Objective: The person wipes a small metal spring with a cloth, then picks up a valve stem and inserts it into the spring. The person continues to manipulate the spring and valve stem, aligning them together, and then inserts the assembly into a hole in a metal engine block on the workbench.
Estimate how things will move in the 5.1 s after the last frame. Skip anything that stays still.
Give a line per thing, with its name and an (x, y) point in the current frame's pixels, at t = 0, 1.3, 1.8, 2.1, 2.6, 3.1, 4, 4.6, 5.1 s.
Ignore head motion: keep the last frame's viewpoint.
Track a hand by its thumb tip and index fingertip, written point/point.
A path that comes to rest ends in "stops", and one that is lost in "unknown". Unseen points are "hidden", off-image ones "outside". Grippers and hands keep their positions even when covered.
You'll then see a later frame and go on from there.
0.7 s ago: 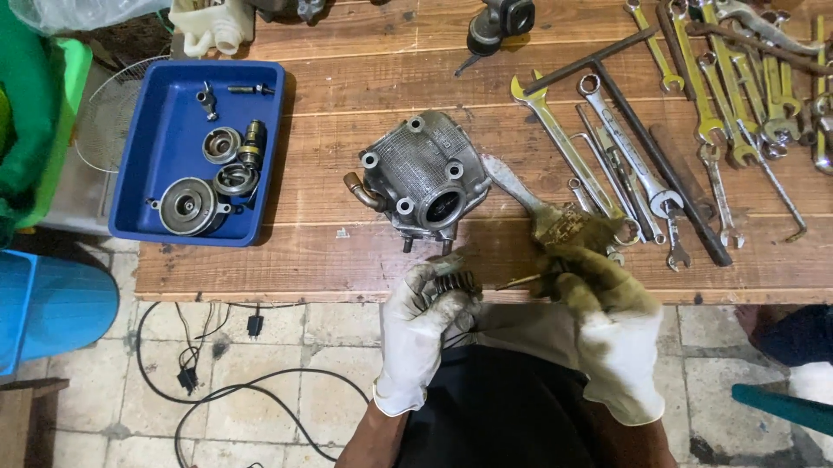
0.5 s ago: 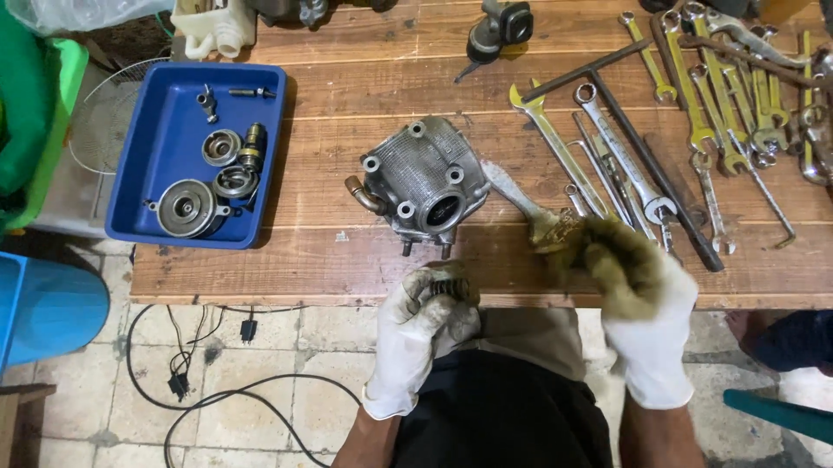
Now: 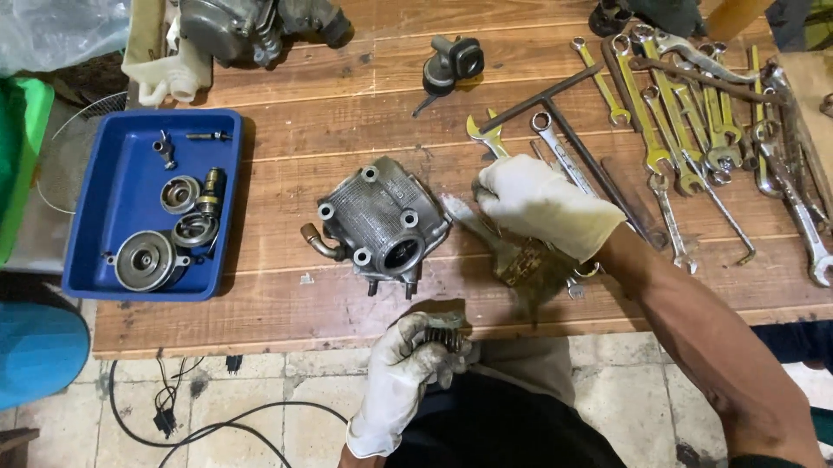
small metal coil spring: (442, 338) (397, 318) (433, 316) (443, 314) (433, 305) (448, 302) (421, 295) stops
left hand: (444, 345)/(452, 320) (386, 326)/(405, 301) (410, 315)/(435, 302) (413, 310)/(439, 298) (418, 321)/(408, 296) (449, 320)/(428, 293) (427, 306)/(425, 284) (414, 307)/(413, 277) (415, 305)/(421, 279)
right hand: (490, 195)/(491, 202) (527, 165)/(512, 180) (445, 336)/(448, 299) (444, 331)/(447, 295) (447, 327)/(451, 292) (461, 309)/(449, 283) (456, 317)/(448, 297) (427, 331)/(445, 290) (428, 319)/(448, 284)

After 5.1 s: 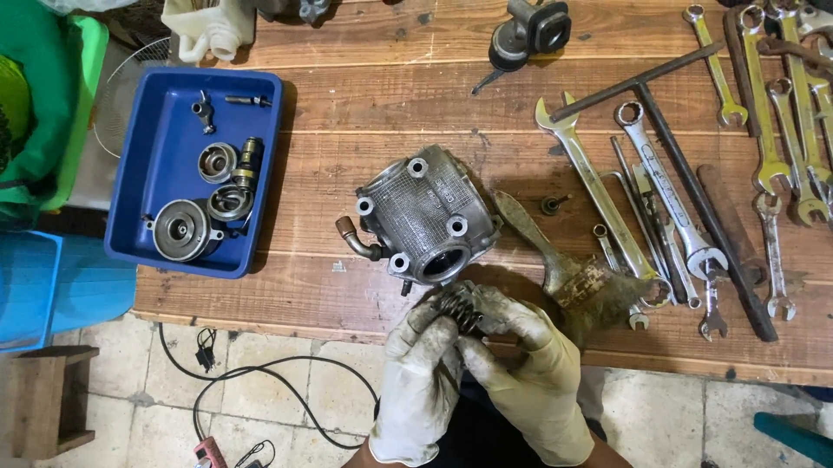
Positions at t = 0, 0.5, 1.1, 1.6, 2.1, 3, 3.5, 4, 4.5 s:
small metal coil spring: (459, 309) (472, 324) (467, 291) (442, 268) stops
left hand: (452, 323)/(462, 293) (462, 333)/(456, 303) (413, 319)/(385, 290) (405, 273)/(380, 233) (436, 281)/(381, 206) (442, 274)/(380, 207) (436, 278)/(380, 208) (435, 279)/(380, 209) (443, 271)/(382, 208)
right hand: (465, 338)/(493, 306) (478, 358)/(497, 316) (467, 319)/(503, 295) (439, 276)/(459, 248) (465, 281)/(461, 256) (470, 280)/(457, 258) (454, 275)/(455, 250) (446, 275)/(456, 248) (474, 276)/(470, 258)

